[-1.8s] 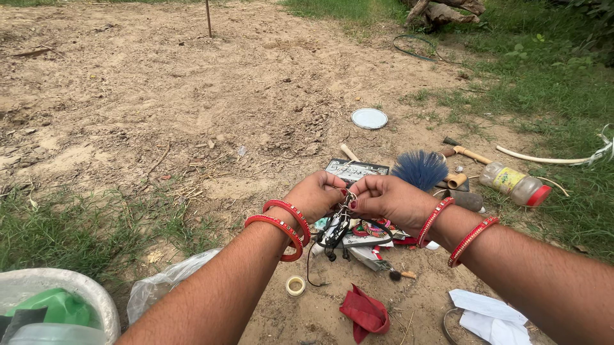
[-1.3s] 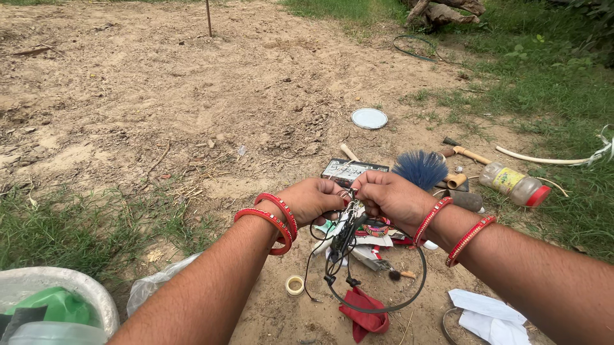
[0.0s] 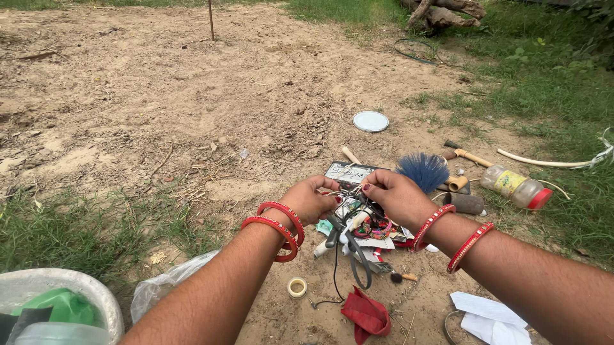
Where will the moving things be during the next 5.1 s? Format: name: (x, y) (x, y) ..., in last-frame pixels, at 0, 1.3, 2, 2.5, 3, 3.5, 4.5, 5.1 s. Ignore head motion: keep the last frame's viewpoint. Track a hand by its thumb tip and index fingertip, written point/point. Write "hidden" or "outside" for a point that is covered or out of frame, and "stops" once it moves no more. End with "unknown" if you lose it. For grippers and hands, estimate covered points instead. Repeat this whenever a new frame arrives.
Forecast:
left hand: (339, 203)/(338, 192) (339, 192)/(337, 192) (352, 201)/(342, 202) (354, 211)/(343, 197) (353, 204)/(350, 197) (348, 204)/(354, 212) (348, 199)/(350, 204) (351, 202)/(349, 201)
right hand: (366, 190)/(363, 194) (354, 209)/(363, 210) (361, 200)/(357, 200) (363, 207)/(362, 210) (365, 204)/(365, 188) (362, 219)/(350, 195) (381, 173)/(385, 163) (354, 206)/(352, 202)

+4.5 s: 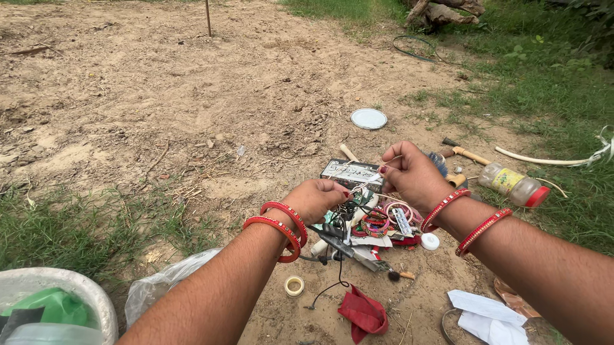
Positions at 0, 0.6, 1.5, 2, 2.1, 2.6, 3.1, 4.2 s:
tangled bunch of earphones with grey neckband: (345, 218) (347, 226) (340, 226) (342, 199) (344, 202) (339, 194) (336, 199) (339, 220)
left hand: (348, 197)/(350, 201) (350, 199)/(348, 198) (351, 208)/(343, 216) (326, 182)/(327, 185) (324, 178)/(326, 180) (324, 168)/(329, 176) (327, 172)/(325, 190) (305, 193)/(287, 187)
right hand: (381, 170)/(385, 160) (354, 203)/(352, 199) (372, 194)/(384, 195) (378, 194)/(371, 179) (376, 193)/(372, 179) (361, 203)/(361, 185) (375, 188)/(373, 180) (409, 162)/(399, 168)

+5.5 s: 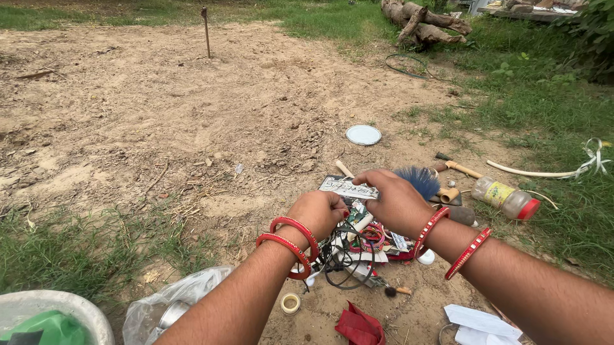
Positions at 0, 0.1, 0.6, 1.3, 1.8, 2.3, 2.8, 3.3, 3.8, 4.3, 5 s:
tangled bunch of earphones with grey neckband: (336, 251) (338, 250) (333, 241) (331, 225) (295, 217) (304, 216) (308, 225) (332, 223) (284, 225) (338, 247) (337, 241)
left hand: (345, 216)/(342, 215) (347, 217)/(343, 215) (345, 205)/(339, 210) (310, 205)/(304, 210) (252, 193)/(245, 195) (273, 178)/(268, 184) (306, 177)/(310, 181) (305, 183)/(310, 181) (242, 203)/(236, 211) (306, 202)/(299, 202) (336, 217)/(338, 205)
right hand: (368, 202)/(358, 181) (360, 211)/(346, 191) (350, 214)/(356, 218) (360, 185)/(369, 193) (357, 212)/(367, 219) (380, 221)/(387, 229) (351, 223)/(351, 212) (343, 208)/(345, 201) (343, 208)/(350, 203) (349, 190)/(349, 190) (373, 173)/(371, 179)

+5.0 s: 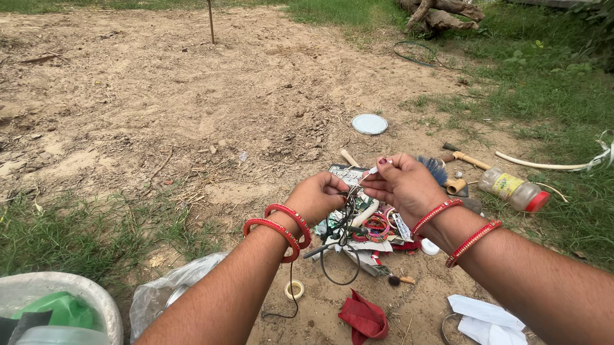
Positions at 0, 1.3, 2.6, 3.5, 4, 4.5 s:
tangled bunch of earphones with grey neckband: (342, 228) (342, 234) (337, 230) (331, 205) (369, 172) (351, 191)
left hand: (341, 204)/(343, 193) (346, 191)/(347, 189) (337, 185)/(338, 187) (338, 196)/(333, 203) (375, 152)/(375, 165) (354, 147)/(357, 153)
right hand: (381, 160)/(378, 166) (348, 198)/(348, 193) (358, 187)/(355, 193) (367, 176)/(369, 180) (350, 211)/(357, 184) (365, 236)/(358, 237)

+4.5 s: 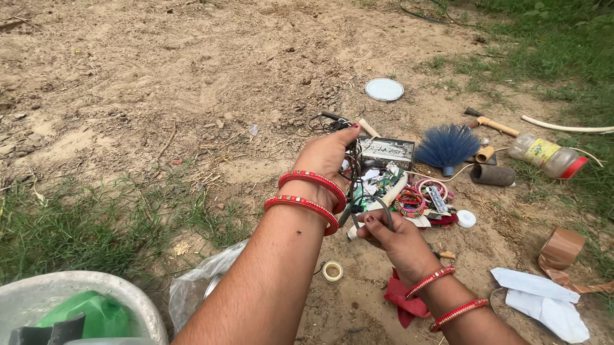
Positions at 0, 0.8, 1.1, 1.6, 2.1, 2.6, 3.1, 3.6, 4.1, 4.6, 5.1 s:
tangled bunch of earphones with grey neckband: (353, 172) (323, 235) (348, 254) (336, 257) (329, 264) (328, 260) (341, 252) (353, 249) (359, 263) (362, 254) (363, 266)
left hand: (355, 125)/(359, 132) (309, 199)/(306, 205) (341, 215)/(346, 191) (351, 208)/(350, 223) (367, 184)/(372, 191) (336, 162)/(348, 161) (318, 163)/(326, 168) (296, 193)/(290, 213) (305, 203)/(294, 198) (360, 248)/(379, 232) (360, 260)/(364, 257)
right hand: (370, 219)/(362, 220) (401, 194)/(384, 203) (399, 192)/(381, 203) (413, 183)/(398, 194) (384, 213)/(373, 205) (345, 246)/(340, 221) (421, 216)/(407, 213) (434, 201)/(431, 201) (411, 186)/(407, 188) (415, 176)/(404, 175) (425, 170)/(416, 167)

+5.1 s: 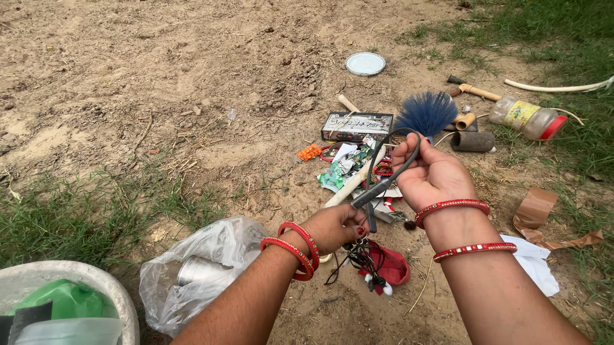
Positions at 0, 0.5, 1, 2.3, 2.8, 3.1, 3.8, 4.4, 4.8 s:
tangled bunch of earphones with grey neckband: (365, 240) (357, 225) (348, 231) (365, 212) (363, 221) (360, 215) (349, 227) (347, 224) (350, 230)
left hand: (361, 234)/(366, 230) (353, 206)/(353, 204) (348, 205)/(350, 201) (360, 196)/(359, 193) (360, 195)/(347, 187) (351, 197)/(347, 179) (347, 196)/(350, 188) (345, 190)/(351, 185) (363, 197)/(360, 189)
right hand: (427, 139)/(418, 136) (389, 176)/(389, 161) (356, 212)/(357, 214) (385, 183)/(382, 184) (374, 196)/(372, 176) (377, 198)/(374, 180) (351, 205)/(354, 196) (361, 207)/(359, 190) (365, 199)/(365, 193)

